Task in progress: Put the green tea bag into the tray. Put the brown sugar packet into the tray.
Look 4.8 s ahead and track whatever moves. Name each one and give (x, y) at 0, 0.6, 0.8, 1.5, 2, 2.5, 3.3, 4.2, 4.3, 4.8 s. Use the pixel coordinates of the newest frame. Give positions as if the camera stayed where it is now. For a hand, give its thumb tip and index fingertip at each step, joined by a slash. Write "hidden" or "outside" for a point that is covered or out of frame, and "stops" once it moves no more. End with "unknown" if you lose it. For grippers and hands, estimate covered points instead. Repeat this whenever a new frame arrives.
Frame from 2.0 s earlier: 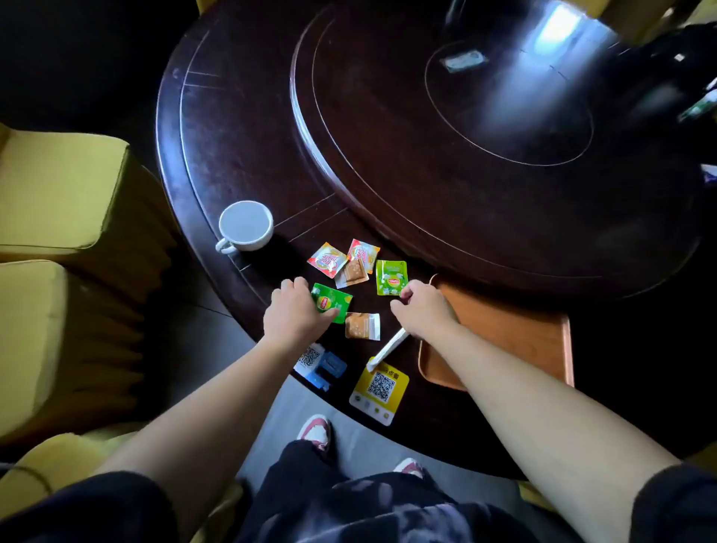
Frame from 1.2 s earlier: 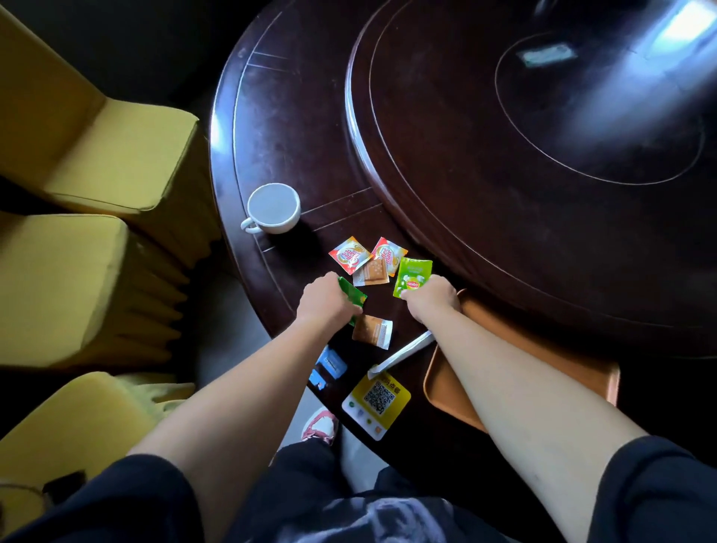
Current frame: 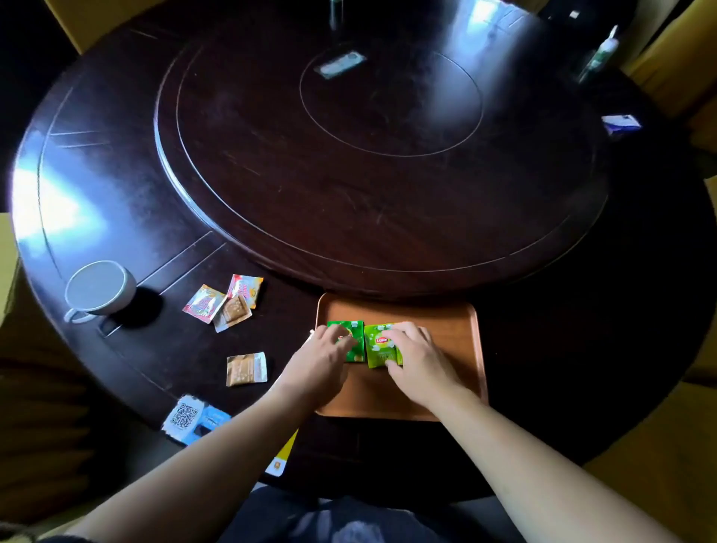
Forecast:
dark green tea bag: (346, 340) (340, 314) stops
light green tea bag: (383, 345) (377, 320) (376, 318) (367, 316) (378, 314) stops
brown sugar packet: (247, 368) (247, 368) (247, 368) (247, 368) (247, 368) (211, 381) (300, 359) (342, 364) (344, 363) (344, 349)
brown sugar packet: (233, 312) (233, 312) (233, 312) (233, 312) (233, 312) (229, 314) (348, 344) (373, 361) (372, 360) (374, 352)
left hand: (342, 369)/(351, 342) (339, 341)/(353, 319) (341, 339)/(353, 317) (311, 344)/(309, 333) (252, 372)/(246, 342) (209, 383)/(204, 381) (291, 359)/(292, 359) (339, 385)/(351, 376) (341, 380)/(353, 372) (346, 374)/(355, 364)
right hand: (390, 363)/(384, 334) (376, 340)/(373, 322) (377, 334)/(373, 316) (354, 326)/(355, 315) (252, 323)/(256, 305) (229, 319)/(233, 294) (350, 341)/(357, 348) (381, 380)/(369, 359) (381, 377)/(369, 359) (379, 369)/(375, 354)

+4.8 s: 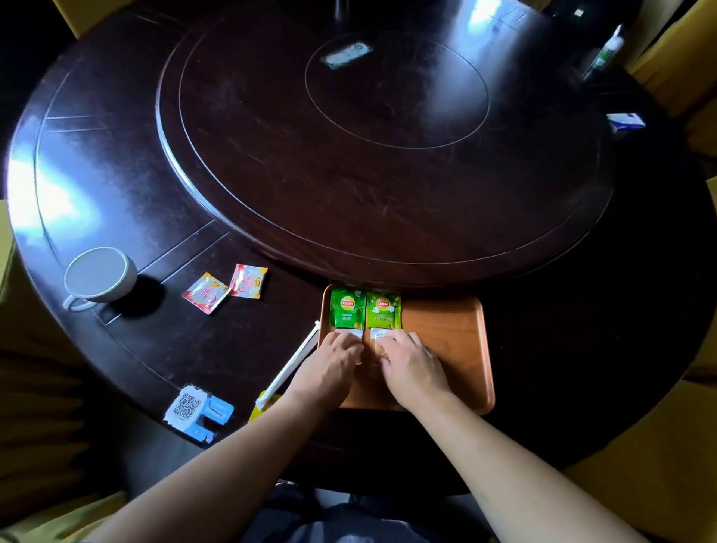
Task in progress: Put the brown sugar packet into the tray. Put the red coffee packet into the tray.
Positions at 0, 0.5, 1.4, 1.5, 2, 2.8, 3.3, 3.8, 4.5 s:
red Coffee-mate packet: (206, 292) (206, 292) (206, 292) (206, 291) (211, 292) (285, 337) (350, 385) stops
red Coffee-mate packet: (248, 281) (248, 281) (248, 281) (247, 282) (248, 281) (357, 330) (386, 385) stops
left hand: (352, 365)/(360, 355) (358, 368)/(361, 348) (207, 309)/(181, 290) (208, 302)/(182, 291) (211, 298)/(189, 293) (277, 337)/(282, 324) (350, 378)/(352, 366) (358, 410)/(358, 397) (361, 427)/(359, 392)
right hand: (385, 360)/(381, 346) (384, 357)/(380, 345) (253, 305)/(259, 288) (243, 296)/(250, 275) (240, 285)/(247, 264) (360, 330)/(363, 332) (391, 390)/(399, 391) (387, 397)/(380, 377) (386, 396)/(380, 381)

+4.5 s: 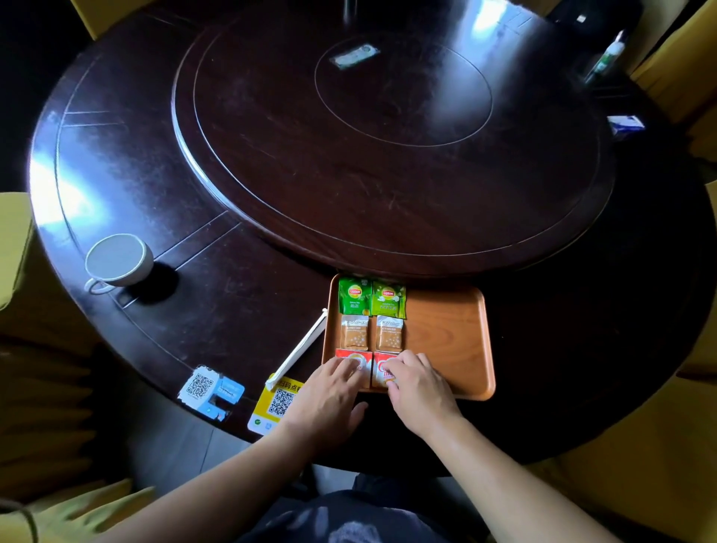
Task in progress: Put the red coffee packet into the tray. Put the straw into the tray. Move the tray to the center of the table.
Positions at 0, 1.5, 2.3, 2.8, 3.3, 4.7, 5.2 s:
white wrapped straw: (297, 348) (282, 338) (360, 313) (432, 338) (427, 345) (434, 203) (434, 203)
white wrapped straw: (300, 350) (287, 336) (380, 321) (454, 345) (451, 350) (453, 207) (453, 207)
orange-brown tray: (408, 337) (408, 337) (408, 337) (408, 337) (408, 337) (409, 340) (408, 360)
left hand: (367, 408)/(365, 375) (280, 349)/(270, 358) (368, 325)/(358, 327) (448, 347)/(435, 340) (450, 341)/(435, 325) (332, 330)/(332, 318) (321, 358)/(325, 344)
right hand: (390, 379)/(385, 366) (283, 341)/(280, 347) (379, 318)/(376, 308) (458, 343)/(458, 331) (461, 339)/(465, 334) (490, 345)/(490, 332) (492, 363)/(492, 350)

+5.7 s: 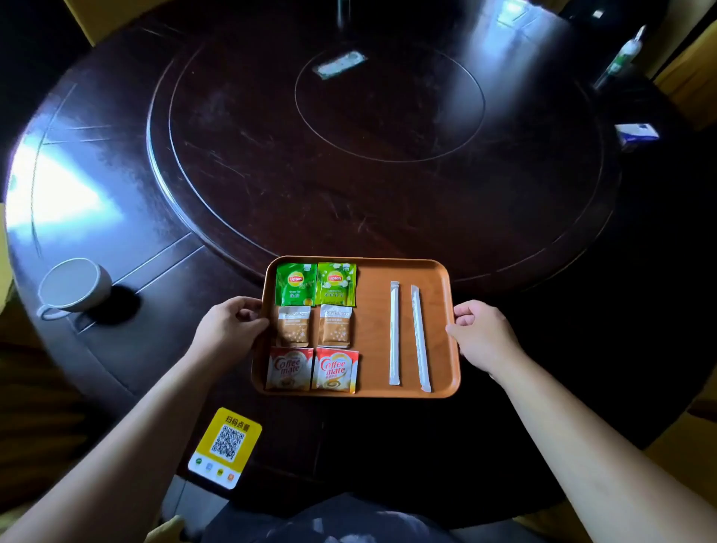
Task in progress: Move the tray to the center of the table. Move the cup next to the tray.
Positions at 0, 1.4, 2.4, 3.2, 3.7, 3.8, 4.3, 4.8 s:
orange-brown tray: (356, 326) (377, 218) stops
white cup: (74, 286) (74, 286) (74, 286) (74, 284) (91, 280) (103, 273) (203, 221) (258, 202)
left hand: (265, 323)/(268, 313) (310, 206)/(311, 201) (111, 314)/(104, 323) (63, 314)/(43, 307) (76, 309)/(58, 316) (89, 301)/(71, 309) (184, 244)/(168, 253) (239, 223)/(226, 229)
right hand: (451, 325)/(452, 313) (441, 222)/(445, 214) (266, 287)/(270, 269) (230, 294)/(230, 254) (232, 292)/(228, 253) (233, 291)/(230, 254) (267, 288)/(271, 259) (281, 293)/(283, 261)

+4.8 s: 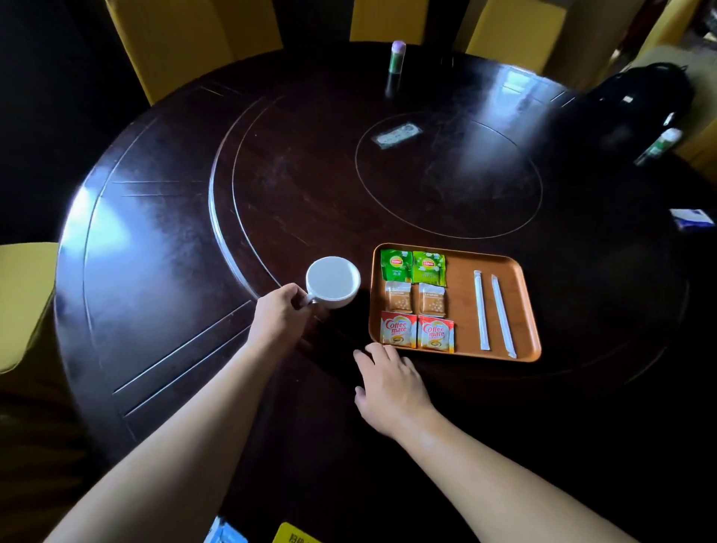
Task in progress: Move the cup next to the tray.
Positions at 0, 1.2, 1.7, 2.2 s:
left hand: (314, 305)/(302, 311) (355, 299)/(321, 260) (350, 288)/(313, 283) (344, 297)/(314, 276)
right hand: (357, 386)/(358, 348) (378, 394)/(378, 355) stops

